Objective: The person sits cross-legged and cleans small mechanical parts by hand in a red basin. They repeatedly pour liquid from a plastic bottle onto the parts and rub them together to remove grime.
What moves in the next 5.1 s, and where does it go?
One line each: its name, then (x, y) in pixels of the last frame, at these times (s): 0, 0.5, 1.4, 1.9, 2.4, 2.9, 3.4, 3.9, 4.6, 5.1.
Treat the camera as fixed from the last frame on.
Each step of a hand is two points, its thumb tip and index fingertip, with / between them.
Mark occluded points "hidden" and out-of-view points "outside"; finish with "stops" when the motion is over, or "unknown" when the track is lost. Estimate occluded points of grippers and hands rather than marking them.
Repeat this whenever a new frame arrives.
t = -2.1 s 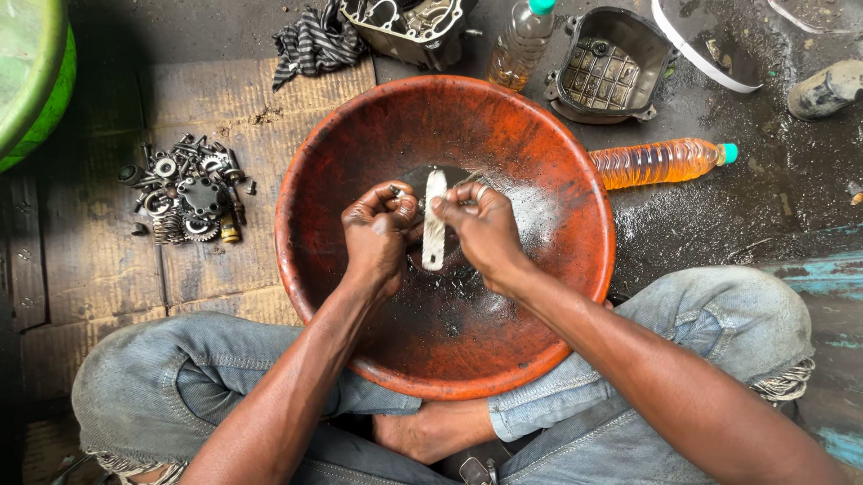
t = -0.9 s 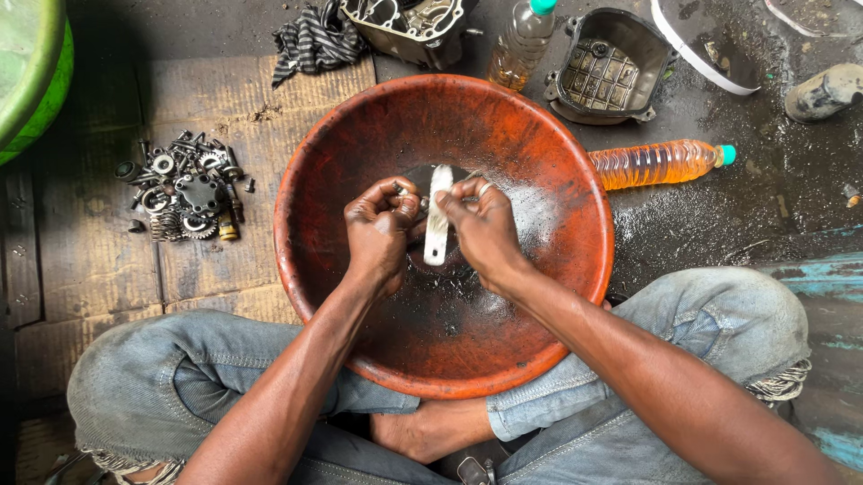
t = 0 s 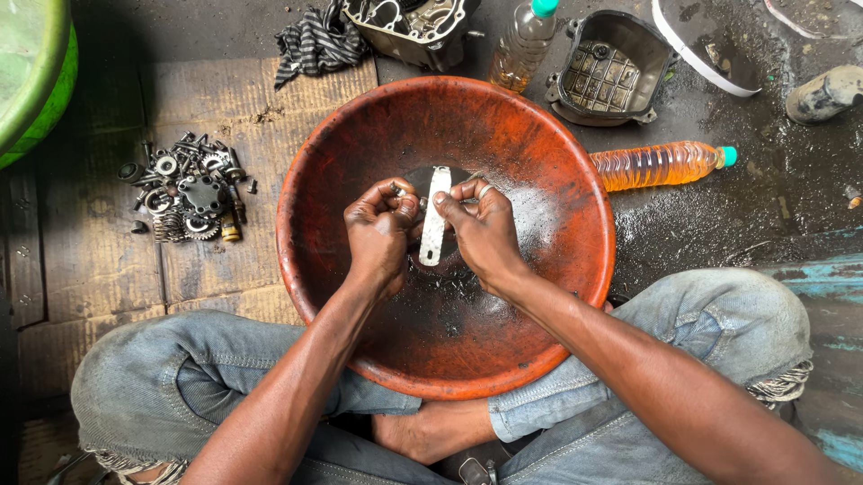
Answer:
spark plug: (406, 197) (405, 200) (412, 199) (419, 206) (391, 203) (386, 203) (403, 208) (411, 213) (410, 201) (409, 197)
flat metal blade with a hole: (436, 217) (433, 224) (439, 230) (478, 188) (472, 266) (472, 266) (472, 266) (472, 266) (472, 266) (445, 186)
folded gray abrasive pad: (474, 184) (474, 184) (474, 184) (474, 184) (461, 189) (418, 198) (421, 221) (453, 198) (457, 212) (457, 212)
left hand: (416, 196)/(415, 190) (422, 202)/(418, 194) (420, 200)/(424, 193) (414, 202)/(422, 184) (381, 190)/(387, 181) (373, 190)/(379, 180) (392, 203)/(405, 197) (393, 202)/(405, 194) (408, 206)/(416, 177) (419, 219)/(419, 189)
right hand: (441, 197)/(446, 199) (439, 199)/(449, 203) (444, 198)/(454, 202) (476, 179)/(490, 180) (466, 197)/(474, 157) (459, 206)/(435, 193) (450, 210)/(412, 206) (466, 194)/(426, 198) (475, 246)/(481, 236) (472, 182)/(453, 182)

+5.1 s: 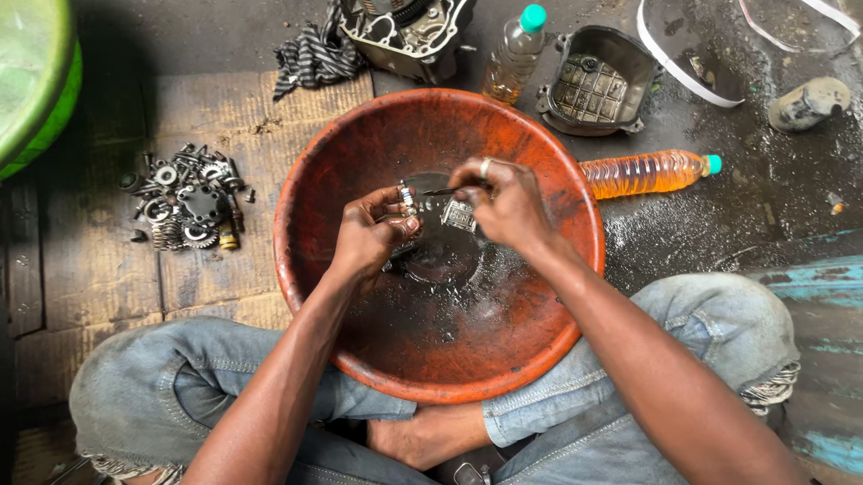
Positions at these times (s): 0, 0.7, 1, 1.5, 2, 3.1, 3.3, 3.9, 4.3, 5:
flat metal blade with a hole: (442, 193) (434, 203) (431, 202) (435, 206) (434, 201) (454, 175) (444, 190) (434, 198) (427, 204) (423, 200)
right hand: (468, 189)/(450, 188) (454, 199)/(431, 196) (450, 202)/(429, 195) (453, 200)/(431, 196) (457, 197)/(436, 197) (481, 191)/(470, 180) (482, 208)/(467, 197) (435, 203)/(417, 202) (441, 198)/(425, 201) (445, 197)/(428, 190)

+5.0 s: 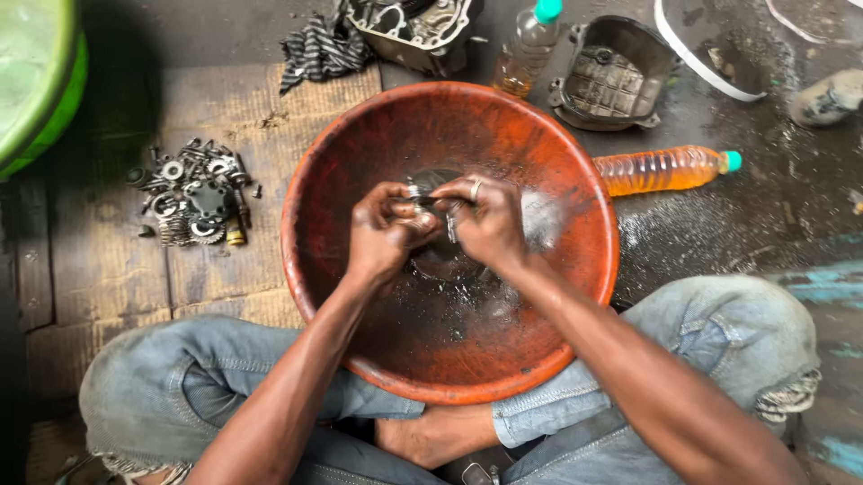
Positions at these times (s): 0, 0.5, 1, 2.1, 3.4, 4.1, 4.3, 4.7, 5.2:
spark plug: (415, 198) (419, 193) (418, 193) (418, 205) (429, 202) (396, 195) (392, 193) (400, 201) (406, 206)
flat metal blade with a hole: (427, 201) hidden hidden (436, 202) (458, 186) (464, 258) stops
folded gray abrasive pad: (452, 226) (452, 226) (452, 226) (452, 226) (452, 226) (463, 204) (461, 196) (410, 226) (422, 234)
left hand: (425, 222)/(415, 196) (427, 226)/(422, 197) (429, 225)/(425, 201) (437, 223)/(424, 204) (430, 224)/(429, 187) (404, 200)/(398, 180) (400, 189)/(402, 183) (401, 210)/(410, 193) (409, 197)/(413, 201)
right hand: (450, 197)/(433, 190) (455, 201)/(427, 196) (457, 201)/(431, 199) (454, 196)/(437, 190) (476, 196)/(470, 192) (469, 221)/(470, 196) (462, 208)/(460, 188) (443, 223)/(397, 215) (458, 213)/(419, 218)

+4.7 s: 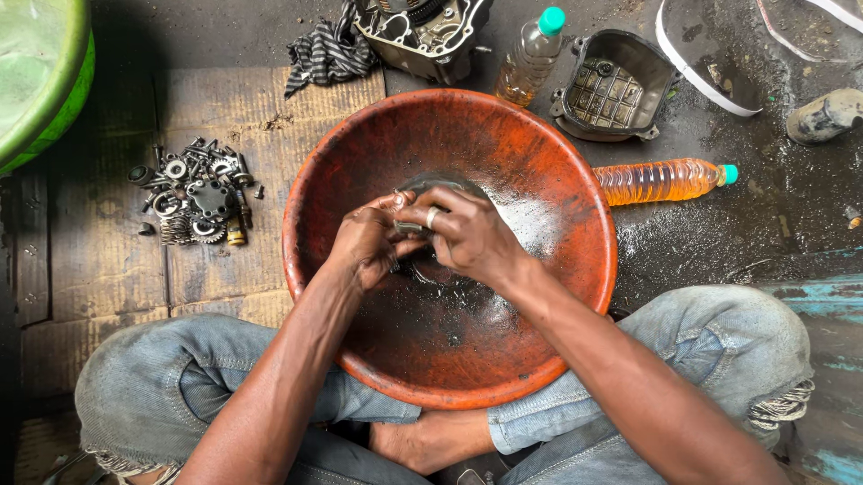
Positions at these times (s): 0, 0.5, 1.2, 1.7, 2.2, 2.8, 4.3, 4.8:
spark plug: (402, 202) (408, 207) (417, 213) (391, 202) (390, 208) (390, 214) hidden hidden
folded gray abrasive pad: (411, 226) (423, 234) (461, 213) (486, 199) stops
short black metal shaft: (396, 259) (396, 259) (396, 259) (396, 259) (405, 268) (411, 280) stops
left hand: (403, 211)/(412, 195) (411, 198)/(415, 202) (396, 202)/(400, 194) (371, 188)/(376, 183) (372, 192)/(377, 190) (372, 200)/(377, 197) (411, 220)/(412, 203) (410, 207)/(413, 199)
right hand: (444, 224)/(399, 216) (459, 215)/(420, 219) (507, 232)/(487, 226) (432, 247)/(420, 235) (444, 253)/(432, 253) (447, 245)/(444, 243) (452, 229)/(420, 232) (462, 224)/(430, 229)

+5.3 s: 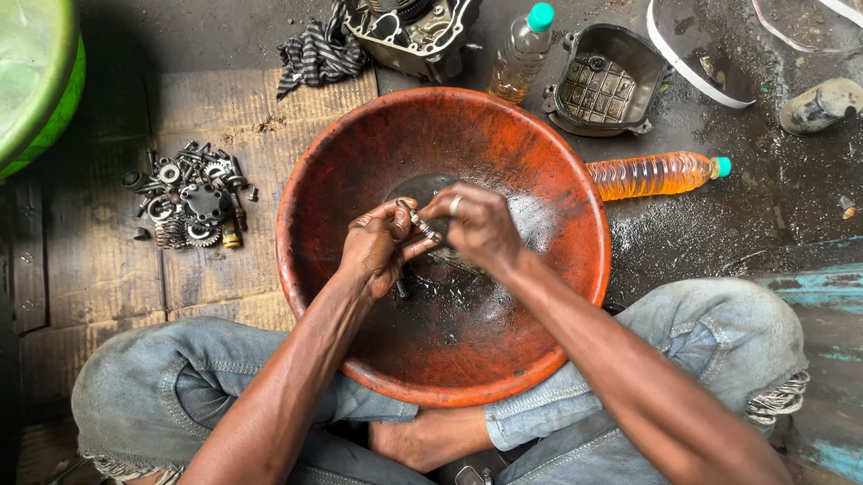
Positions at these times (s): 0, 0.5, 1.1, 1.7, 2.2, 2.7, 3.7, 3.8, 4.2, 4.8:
spark plug: (422, 225) (404, 217) (415, 224) (420, 228) (422, 228) (419, 223) (414, 214) (424, 223) (420, 220) (419, 215)
right hand: (455, 209)/(427, 218) (448, 227)/(425, 233) (448, 215)/(424, 225) (453, 211)/(425, 221) (459, 217)/(427, 226) (443, 229)/(422, 232) (460, 217)/(428, 225) stops

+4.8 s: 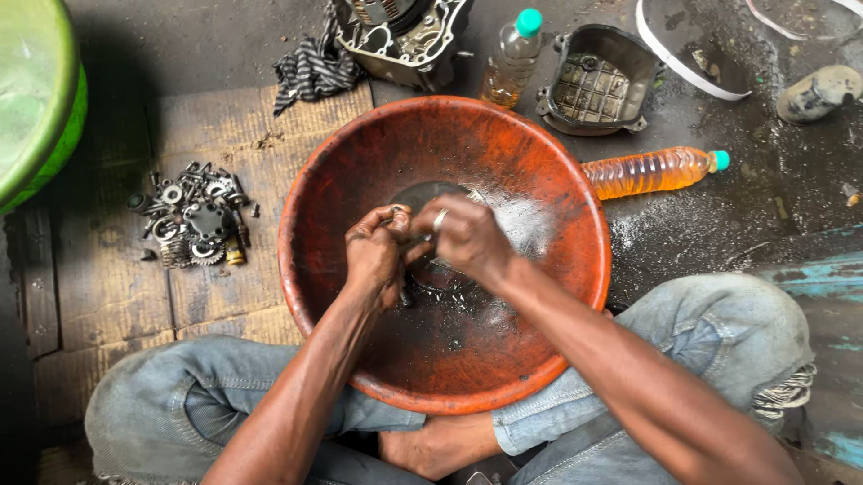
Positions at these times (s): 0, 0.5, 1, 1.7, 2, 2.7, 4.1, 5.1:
nearly empty clear plastic bottle with teal cap: (512, 61) (512, 61) (512, 61) (512, 61) (512, 61) (512, 61) (546, 89) (521, 123)
left hand: (403, 218)/(405, 210) (394, 223)/(404, 212) (387, 216)/(402, 213) (393, 211)/(405, 213) (396, 227)/(404, 214) (390, 219)/(403, 202) (409, 215)/(424, 201) (419, 223)/(425, 204)
right hand: (446, 219)/(418, 231) (448, 219)/(420, 227) (442, 220)/(413, 230) (448, 226)/(414, 236) (445, 217)/(416, 228) (484, 218)/(461, 216) (524, 133)/(516, 116) (492, 168)/(504, 123)

